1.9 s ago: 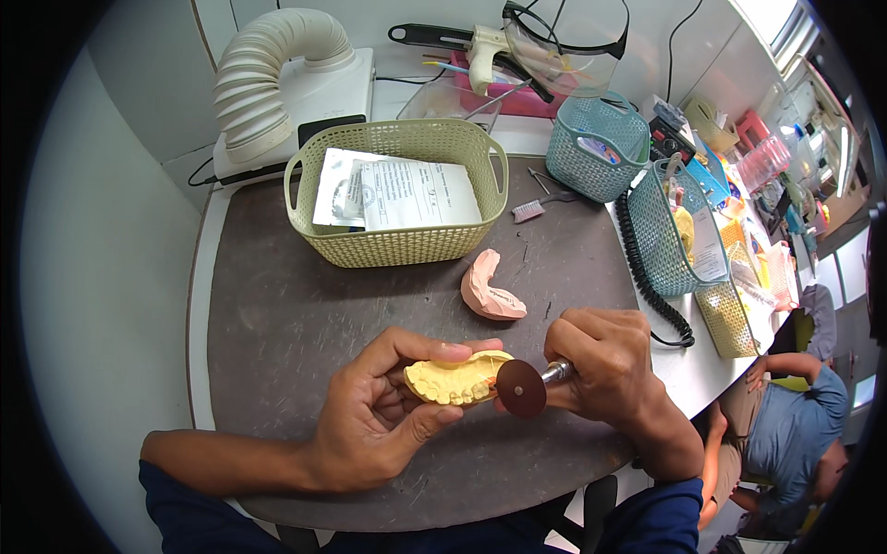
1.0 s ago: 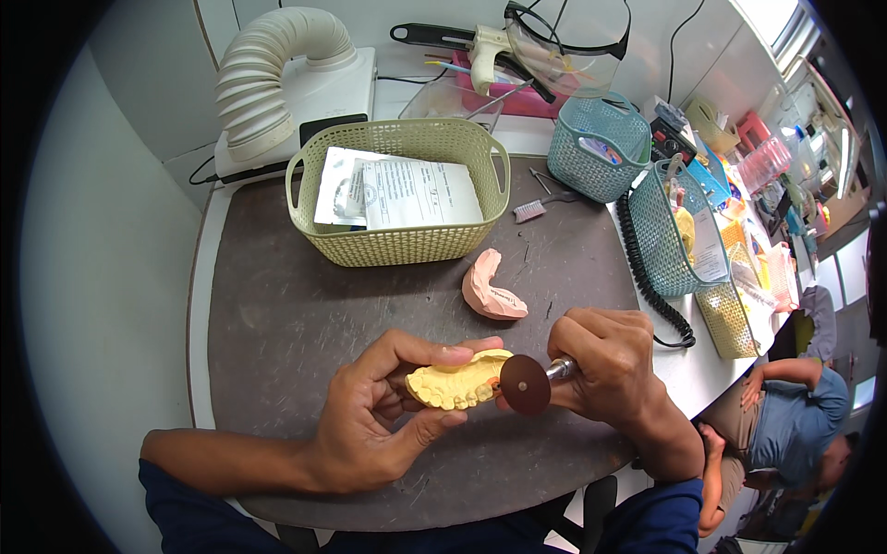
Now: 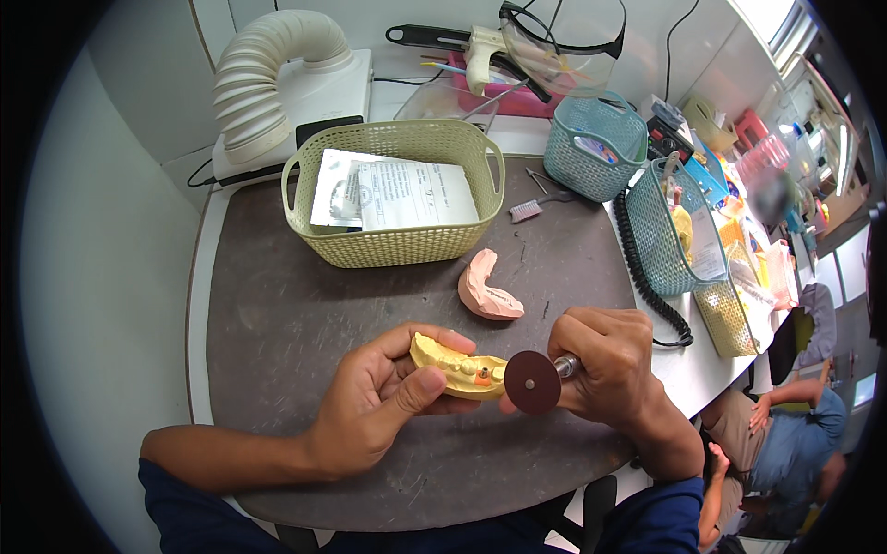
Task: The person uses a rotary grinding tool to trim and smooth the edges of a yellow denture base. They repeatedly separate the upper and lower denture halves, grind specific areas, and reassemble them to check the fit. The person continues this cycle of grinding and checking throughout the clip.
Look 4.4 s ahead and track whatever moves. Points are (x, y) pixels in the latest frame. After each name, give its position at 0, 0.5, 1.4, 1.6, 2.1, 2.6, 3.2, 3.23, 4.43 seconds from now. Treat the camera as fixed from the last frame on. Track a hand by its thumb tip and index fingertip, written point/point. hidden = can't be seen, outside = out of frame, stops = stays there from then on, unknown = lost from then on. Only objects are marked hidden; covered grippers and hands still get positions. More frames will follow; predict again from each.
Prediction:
yellow dental cast: (457, 368) (452, 358) (445, 364) (443, 366) (445, 368) (443, 370) (444, 371) (443, 371) (442, 388)
rotary grinding handpiece with disc: (567, 367) (553, 369) (541, 378) (541, 379) (540, 383) (541, 378) (541, 381) (541, 381) (547, 374)
left hand: (443, 371)/(471, 347) (452, 372)/(467, 310) (456, 395)/(461, 330) (457, 398)/(459, 331) (458, 401)/(460, 336) (459, 402)/(462, 337) (459, 404)/(459, 339) (459, 405)/(459, 339) (466, 425)/(441, 365)
right hand: (506, 392)/(568, 360) (501, 392)/(560, 360) (490, 407)/(557, 371) (489, 409)/(556, 371) (491, 408)/(556, 371) (491, 407)/(556, 370) (492, 406)/(553, 368) (492, 406)/(553, 368) (496, 395)/(557, 365)

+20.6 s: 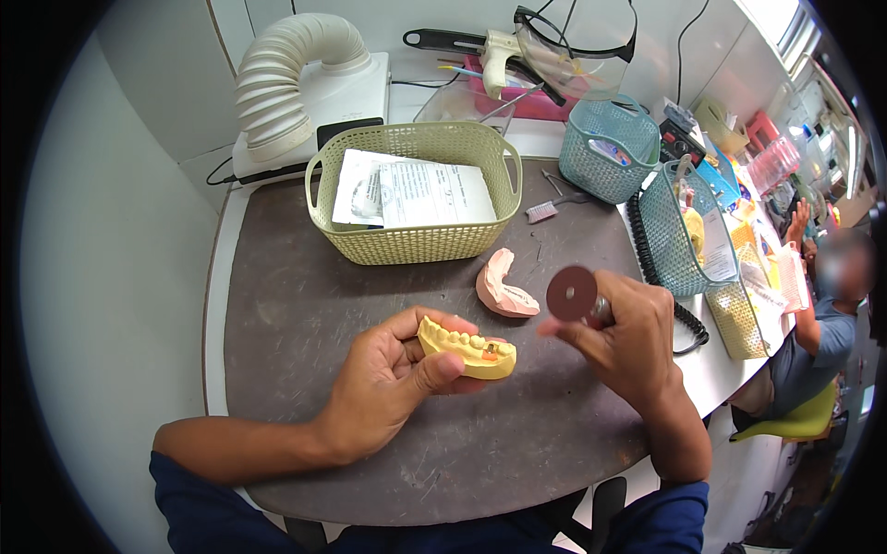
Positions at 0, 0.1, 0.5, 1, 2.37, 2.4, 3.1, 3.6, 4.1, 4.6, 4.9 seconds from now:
yellow dental cast: (468, 352) (465, 343) (471, 340) (463, 345) (468, 344) (468, 344) (469, 343) (471, 339) (468, 334) (464, 332) (458, 329)
pink dental cast: (498, 289) (498, 289) (498, 289) (498, 289) (507, 335) (507, 335) (505, 337) (512, 335) (505, 327) (494, 313) (485, 303)
rotary grinding handpiece with disc: (599, 310) (603, 275) (582, 220) (576, 220) (586, 235) stops
left hand: (464, 355)/(473, 325) (460, 342)/(473, 310) (458, 332)/(471, 300) (455, 343)/(467, 310) (459, 337)/(478, 321) (459, 338)/(478, 322) (463, 354)/(467, 315) (467, 364)/(468, 300) (468, 357)/(463, 314) (469, 354)/(459, 311) (469, 355)/(455, 305)
right hand: (540, 327)/(596, 314) (562, 291)/(601, 281) (582, 231)/(586, 192) (572, 228)/(579, 195) (498, 391)/(508, 281) (497, 391)/(507, 281) (498, 391)/(511, 261) (501, 401)/(528, 280) (502, 386)/(512, 270) (506, 366)/(498, 261) (503, 351)/(489, 271)

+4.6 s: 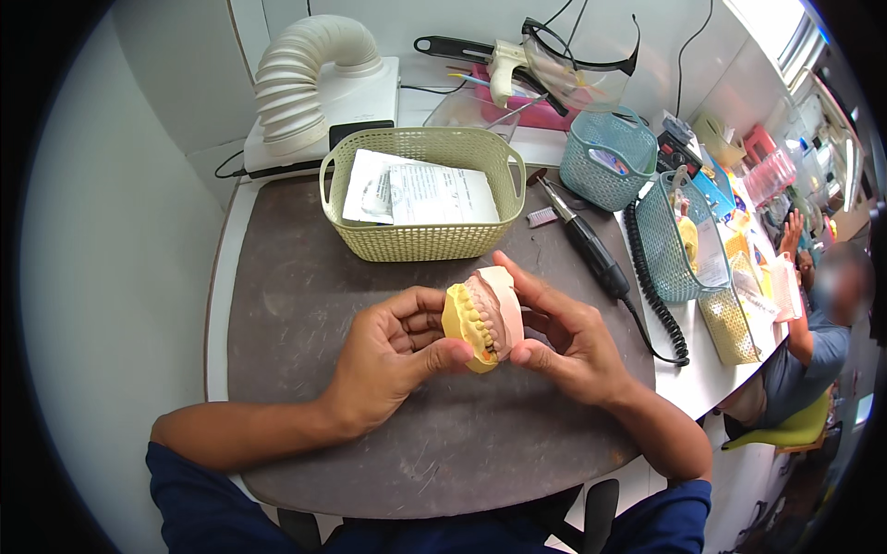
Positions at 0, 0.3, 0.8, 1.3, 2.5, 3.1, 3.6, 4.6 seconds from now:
yellow dental cast: (467, 327) (462, 324) (459, 322) (460, 333) (486, 380) (478, 384) (483, 397) (478, 392)
pink dental cast: (498, 309) (489, 299) (483, 294) (474, 295) (493, 347) (481, 351) (484, 364) (478, 356)
left hand: (472, 348)/(463, 308) (472, 348)/(459, 302) (475, 350)/(454, 306) (473, 353)/(449, 316) (473, 394)/(497, 313) (470, 394)/(487, 323) (477, 414)/(493, 335) (465, 417)/(476, 322)
right hand: (507, 360)/(501, 261) (504, 346)/(493, 270) (507, 332)/(502, 278) (478, 364)/(498, 280) (508, 389)/(512, 322) (502, 402)/(526, 324) (505, 418)/(532, 358) (503, 419)/(529, 352)

